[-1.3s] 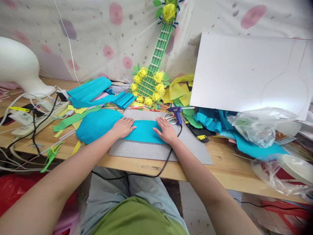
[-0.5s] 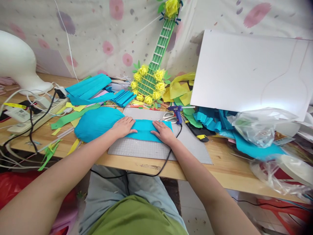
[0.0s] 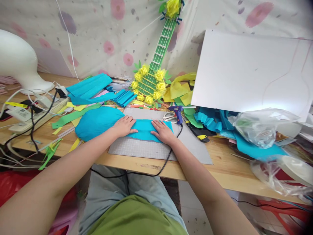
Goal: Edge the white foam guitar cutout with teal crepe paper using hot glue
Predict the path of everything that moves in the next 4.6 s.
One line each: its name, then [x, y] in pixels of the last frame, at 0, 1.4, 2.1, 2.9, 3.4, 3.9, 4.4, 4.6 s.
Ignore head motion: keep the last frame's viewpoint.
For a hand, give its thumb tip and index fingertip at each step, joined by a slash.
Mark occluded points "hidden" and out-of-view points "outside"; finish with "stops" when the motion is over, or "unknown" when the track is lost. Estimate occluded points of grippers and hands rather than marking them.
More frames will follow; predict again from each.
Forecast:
white foam guitar cutout with teal crepe paper: [116, 125] [114, 100] [115, 115] [114, 123] [109, 121] stops
blue hot glue gun: [178, 112] [178, 112] [178, 112] [176, 111] [178, 110] [162, 111] [161, 113] [148, 116]
left hand: [137, 131]/[135, 122] [140, 113]/[143, 102] [139, 116]/[141, 106] [136, 122]/[136, 110] [128, 119]/[129, 113] [164, 117]/[163, 126] [124, 104]/[122, 107] [114, 112]/[116, 109]
right hand: [151, 132]/[151, 122] [148, 115]/[148, 101] [152, 112]/[150, 111] [178, 115]/[185, 115] [176, 114]/[180, 113] [166, 118]/[165, 115] [156, 116]/[157, 115] [144, 121]/[145, 121]

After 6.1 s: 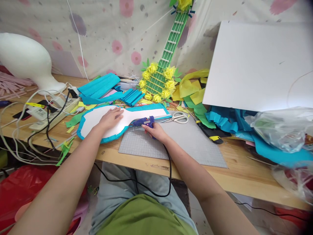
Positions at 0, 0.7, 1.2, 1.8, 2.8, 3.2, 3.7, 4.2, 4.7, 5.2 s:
blue hot glue gun: [146, 122] [146, 122] [147, 120] [148, 120] [148, 119] [146, 120] [149, 119] [149, 119] [152, 119] [157, 119]
right hand: [141, 125]/[146, 131] [142, 124]/[147, 132] [143, 123]/[147, 131] [143, 123]/[147, 128] [144, 123]/[148, 123] [143, 124]/[147, 123] [145, 123]/[149, 123] [145, 123]/[151, 123] [148, 122]/[152, 118] [153, 122]/[157, 119]

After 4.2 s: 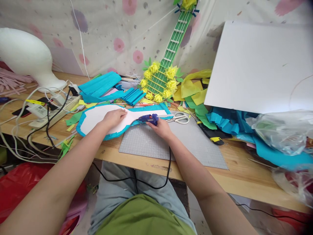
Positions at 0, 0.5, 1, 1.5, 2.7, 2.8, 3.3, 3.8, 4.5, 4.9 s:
blue hot glue gun: [150, 119] [153, 119] [159, 118] [162, 117] [160, 118] [162, 118] [169, 117] [181, 116] [198, 116] [198, 117]
right hand: [146, 122]/[151, 123] [149, 122]/[153, 118] [154, 122]/[158, 119] [158, 121]/[163, 123] [156, 122]/[160, 123] [158, 122]/[163, 123] [165, 120]/[168, 122] [174, 119]/[176, 122] [193, 116]/[197, 118] [193, 123]/[203, 121]

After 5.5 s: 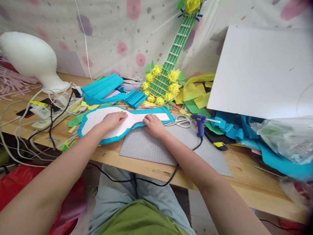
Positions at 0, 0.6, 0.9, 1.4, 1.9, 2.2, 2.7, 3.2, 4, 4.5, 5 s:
left hand: [125, 118]/[128, 115] [137, 130]/[134, 119] [133, 127]/[132, 120] [135, 128]/[134, 121] [131, 126]/[133, 121] [134, 126]/[133, 120] [133, 125]/[133, 120] [132, 125]/[132, 120] [134, 125]/[132, 119] [132, 127]/[133, 115] [132, 125]/[132, 113]
right hand: [145, 126]/[143, 123] [145, 122]/[144, 121] [144, 123]/[144, 120] [142, 124]/[140, 122] [142, 123]/[141, 121] [142, 122]/[140, 121] [141, 122]/[140, 122] [137, 126]/[136, 119] [138, 123]/[137, 120] stops

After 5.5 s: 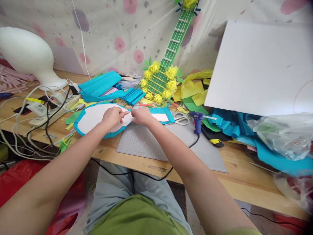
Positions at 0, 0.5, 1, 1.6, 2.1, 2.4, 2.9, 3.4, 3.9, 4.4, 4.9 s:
white foam guitar cutout with teal crepe paper: [118, 119] [117, 119] [118, 118] [117, 118] [116, 119] [116, 119] [115, 118] [115, 118] [110, 117] stops
left hand: [129, 112]/[123, 118] [126, 126]/[126, 124] [133, 125]/[132, 118] [137, 124]/[138, 116] [138, 120]/[136, 119] [139, 120]/[137, 118] [145, 119]/[139, 116] [144, 121]/[141, 113] [139, 121]/[137, 114] [151, 126]/[151, 118] [152, 123]/[149, 123]
right hand: [133, 120]/[133, 116] [133, 120]/[133, 116] [133, 120]/[133, 117] [149, 123]/[149, 120] [149, 120]/[150, 119] [149, 120]/[150, 119] [149, 119]/[151, 118] [150, 118]/[151, 115] [154, 121]/[154, 117] [156, 124]/[156, 123] [157, 122]/[157, 122]

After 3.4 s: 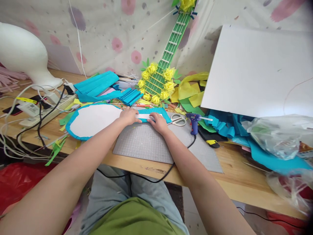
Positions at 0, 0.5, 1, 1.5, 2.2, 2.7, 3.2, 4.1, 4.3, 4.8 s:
blue hot glue gun: [194, 120] [194, 120] [194, 120] [194, 120] [194, 120] [194, 120] [192, 118] [162, 127] [159, 127] [157, 128]
left hand: [142, 122]/[138, 114] [137, 122]/[135, 115] [149, 127]/[149, 119] [150, 124]/[147, 124] [149, 124]/[146, 123] [149, 124]/[146, 123] [147, 117]/[145, 118] [140, 124]/[141, 124] [137, 124]/[138, 127] [135, 125]/[137, 127]
right hand: [148, 119]/[149, 116] [152, 122]/[152, 118] [154, 125]/[154, 124] [155, 123]/[155, 123] [159, 124]/[159, 125] [188, 128]/[193, 131] [190, 121]/[193, 123] [159, 131]/[161, 128] [156, 132]/[158, 129] [154, 132]/[156, 129]

